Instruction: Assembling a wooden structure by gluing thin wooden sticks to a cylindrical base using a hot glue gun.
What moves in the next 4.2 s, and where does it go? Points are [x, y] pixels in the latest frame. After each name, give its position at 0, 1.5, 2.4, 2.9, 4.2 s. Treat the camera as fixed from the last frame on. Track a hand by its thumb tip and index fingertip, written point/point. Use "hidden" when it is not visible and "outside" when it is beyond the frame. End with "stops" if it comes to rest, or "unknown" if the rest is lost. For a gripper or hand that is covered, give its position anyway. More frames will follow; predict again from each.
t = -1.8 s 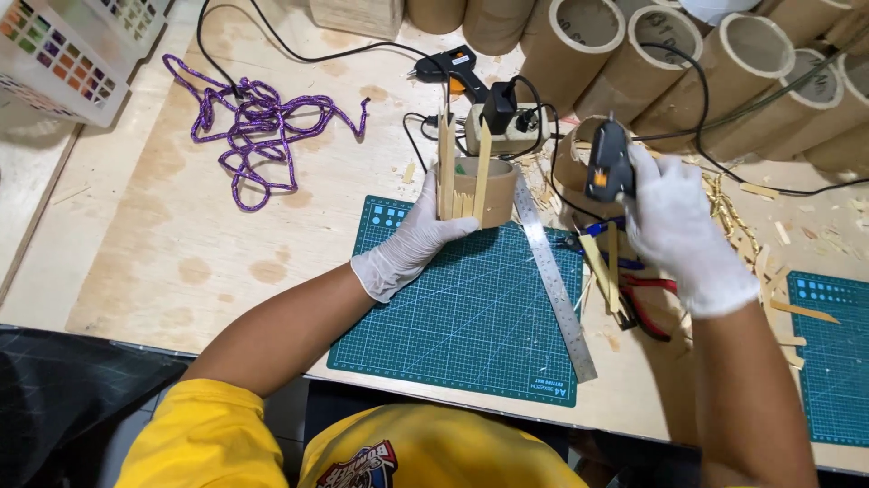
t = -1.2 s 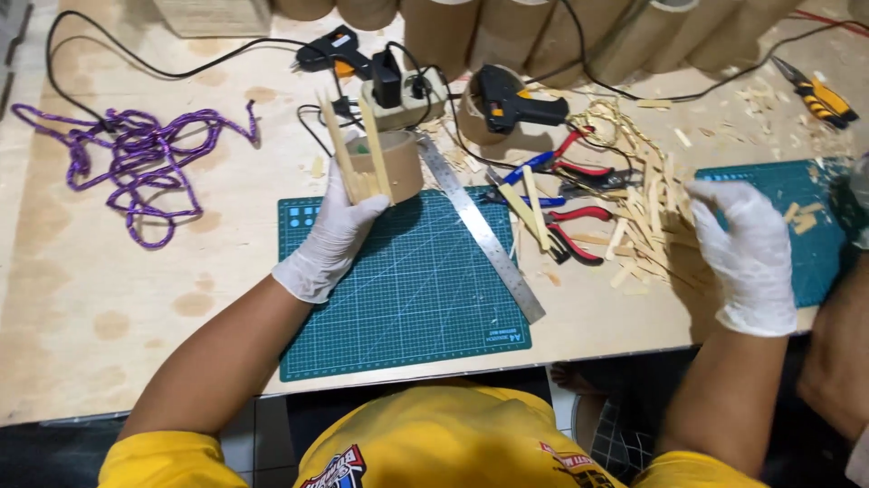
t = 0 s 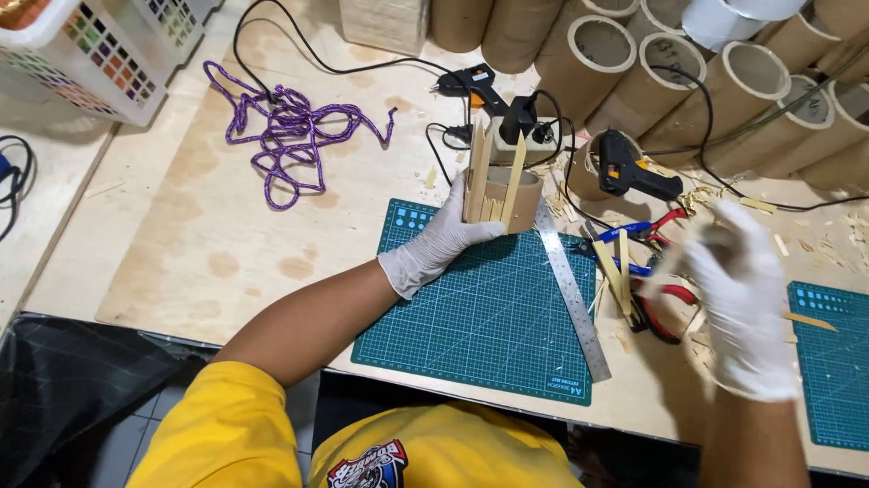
long pointed wooden stick: [667, 266] [535, 193] [534, 196] [522, 183] [518, 185]
left hand: [503, 225]/[486, 166] [506, 242]/[486, 167] [507, 246]/[490, 172] [505, 230]/[483, 164] [504, 225]/[487, 165]
right hand: [682, 239]/[702, 195] [540, 176]/[563, 124] [537, 180]/[556, 133] [517, 205]/[541, 136] [631, 203]/[640, 146]

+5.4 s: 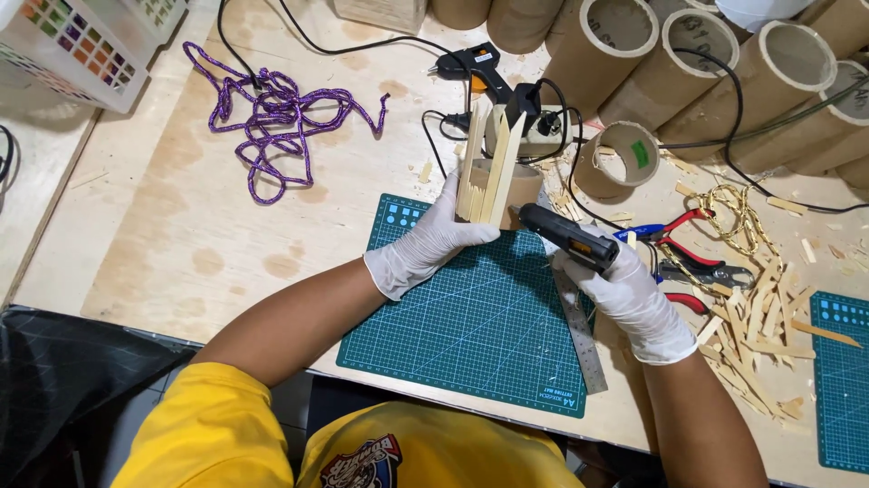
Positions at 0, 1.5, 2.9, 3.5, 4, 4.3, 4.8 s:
cardboard ring with glued sticks: [500, 192] [512, 209] [510, 213] [505, 199] [494, 191] stops
large black hot glue gun: [570, 237] [602, 229] [586, 234] [602, 234] [580, 239] [571, 240] [568, 241]
long pointed wooden stick: [508, 169] [533, 204] [535, 190] [519, 178] [502, 167] stops
left hand: [501, 236]/[481, 161] [516, 269]/[493, 161] [517, 260]/[494, 165] [510, 238]/[485, 163] [500, 223]/[479, 160] stops
right hand: [558, 268]/[555, 252] [549, 252]/[557, 222] [570, 258]/[577, 194] [567, 264]/[572, 213] [553, 267]/[562, 233] [558, 271]/[560, 243] [551, 271]/[560, 243]

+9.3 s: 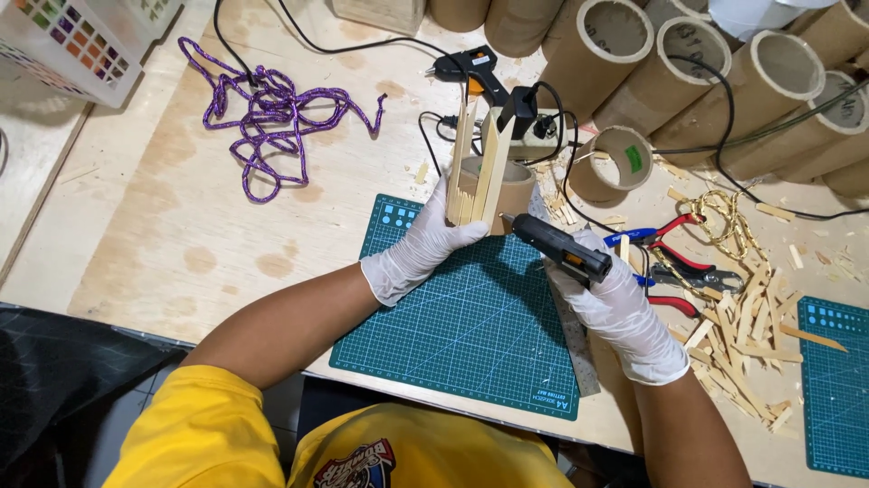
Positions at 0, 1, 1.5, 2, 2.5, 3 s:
large black hot glue gun: [561, 248] [635, 169] [638, 175] stops
short wooden stick: hidden hidden hidden [719, 368] [665, 330] [526, 221]
right hand: [552, 271]/[561, 248] [649, 205]/[658, 148] [775, 366]/[774, 363] [720, 386]/[727, 368] [669, 360]/[673, 341] [525, 231]/[528, 200]

